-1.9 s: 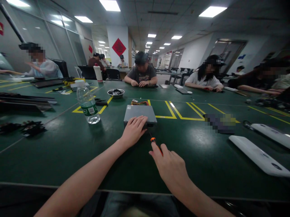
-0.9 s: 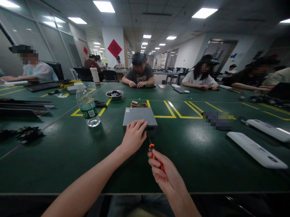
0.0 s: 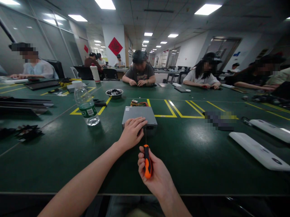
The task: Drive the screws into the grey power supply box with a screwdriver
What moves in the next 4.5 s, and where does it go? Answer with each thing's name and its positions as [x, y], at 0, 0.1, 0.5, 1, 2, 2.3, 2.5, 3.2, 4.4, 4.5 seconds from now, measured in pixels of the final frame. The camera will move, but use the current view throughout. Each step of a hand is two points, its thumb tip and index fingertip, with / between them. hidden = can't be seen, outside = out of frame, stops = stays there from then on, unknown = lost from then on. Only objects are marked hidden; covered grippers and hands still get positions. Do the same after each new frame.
orange and black screwdriver: [147, 154] [148, 155] [148, 154] [149, 153] [150, 153] [149, 152] [149, 153] [151, 152] [160, 154] [160, 153]
right hand: [147, 148]/[142, 148] [148, 147]/[142, 147] [148, 148]/[144, 148] [149, 147]/[146, 149] [150, 147]/[148, 148] [150, 146]/[146, 147] [150, 147]/[148, 148] [150, 146]/[147, 147] [159, 148]/[156, 148] [159, 148]/[156, 148]

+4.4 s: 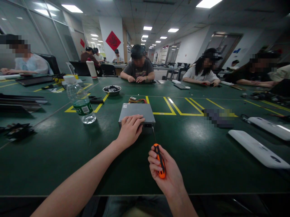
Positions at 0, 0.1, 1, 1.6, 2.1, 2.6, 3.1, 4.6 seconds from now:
orange and black screwdriver: [158, 153] [158, 153] [160, 152] [160, 152] [161, 149] [161, 149] [160, 148] [163, 147]
left hand: [141, 126]/[145, 121] [141, 126]/[145, 121] [141, 126]/[145, 121] [156, 136]/[160, 134] [156, 135]/[162, 130] [138, 122]/[141, 114] [139, 125]/[143, 117] [141, 126]/[142, 117]
right hand: [158, 147]/[154, 148] [158, 147]/[154, 147] [159, 149]/[158, 147] [165, 148]/[157, 148] [164, 172]/[157, 170] [158, 173]/[157, 168] [158, 172]/[163, 167] [165, 160]/[161, 158]

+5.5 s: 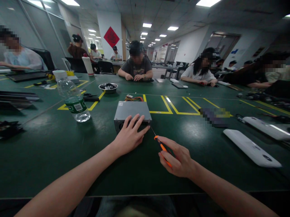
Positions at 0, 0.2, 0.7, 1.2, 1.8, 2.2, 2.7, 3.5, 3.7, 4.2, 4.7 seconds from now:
orange and black screwdriver: [161, 144] [164, 143] [162, 143] [161, 143] [160, 144] [162, 146] [154, 144] [146, 147] [145, 147] [144, 148] [143, 149]
left hand: [143, 136]/[150, 127] [144, 136]/[150, 126] [144, 137]/[150, 125] [145, 138]/[149, 125] [145, 138]/[149, 125] [144, 137]/[149, 125] [135, 124]/[138, 114] stops
right hand: [162, 153]/[160, 155] [160, 151]/[164, 152] [162, 149]/[160, 151] [163, 149]/[158, 150] [161, 149]/[156, 145] [164, 154]/[161, 157] [159, 152]/[151, 145] [146, 164]/[139, 158] [145, 164]/[136, 159] [144, 169]/[137, 165] [143, 174]/[140, 165]

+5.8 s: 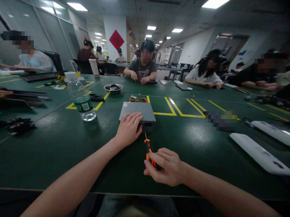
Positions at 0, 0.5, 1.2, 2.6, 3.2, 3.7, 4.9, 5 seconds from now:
orange and black screwdriver: [149, 148] [148, 149] [148, 149] [147, 149] [149, 149] [148, 150] [161, 136] [160, 137]
left hand: [141, 125]/[144, 118] [141, 124]/[144, 118] [141, 124]/[144, 117] [141, 125]/[144, 117] [141, 125]/[144, 118] [142, 124]/[144, 118] [148, 120]/[152, 114] [148, 120]/[151, 114]
right hand: [148, 169]/[146, 165] [149, 170]/[144, 163] [147, 177]/[150, 165] [148, 170]/[145, 161] [147, 170]/[146, 160] [149, 163]/[143, 159] [159, 148]/[161, 145] [158, 148]/[160, 146]

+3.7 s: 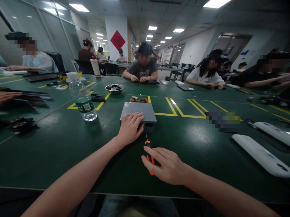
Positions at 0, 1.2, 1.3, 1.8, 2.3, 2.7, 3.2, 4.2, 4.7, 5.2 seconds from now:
orange and black screwdriver: [149, 151] [162, 137] [161, 138] [160, 138] [163, 137] [167, 137] [175, 137] [170, 140] [167, 142] [166, 141]
left hand: [143, 124]/[145, 118] [149, 121]/[152, 115] stops
right hand: [150, 164]/[144, 160] [160, 149]/[162, 146] [159, 149]/[161, 147] [163, 147]/[157, 139] [167, 143]/[161, 140] [173, 144]/[166, 138] [177, 140]/[178, 147] [171, 149]/[167, 149] [169, 163]/[162, 153] [166, 155]/[167, 153]

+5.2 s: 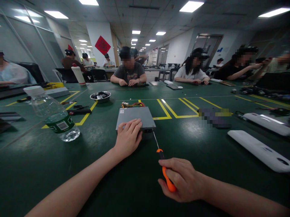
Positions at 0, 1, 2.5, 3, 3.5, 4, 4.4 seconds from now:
orange and black screwdriver: [162, 160] [169, 158] [163, 160] [164, 160] [163, 161] stops
right hand: [164, 180]/[165, 178] [166, 156]/[172, 158] [159, 155]/[161, 159] [160, 153]/[159, 158] [161, 152]/[156, 156] [160, 152]/[154, 158] [160, 154]/[158, 159]

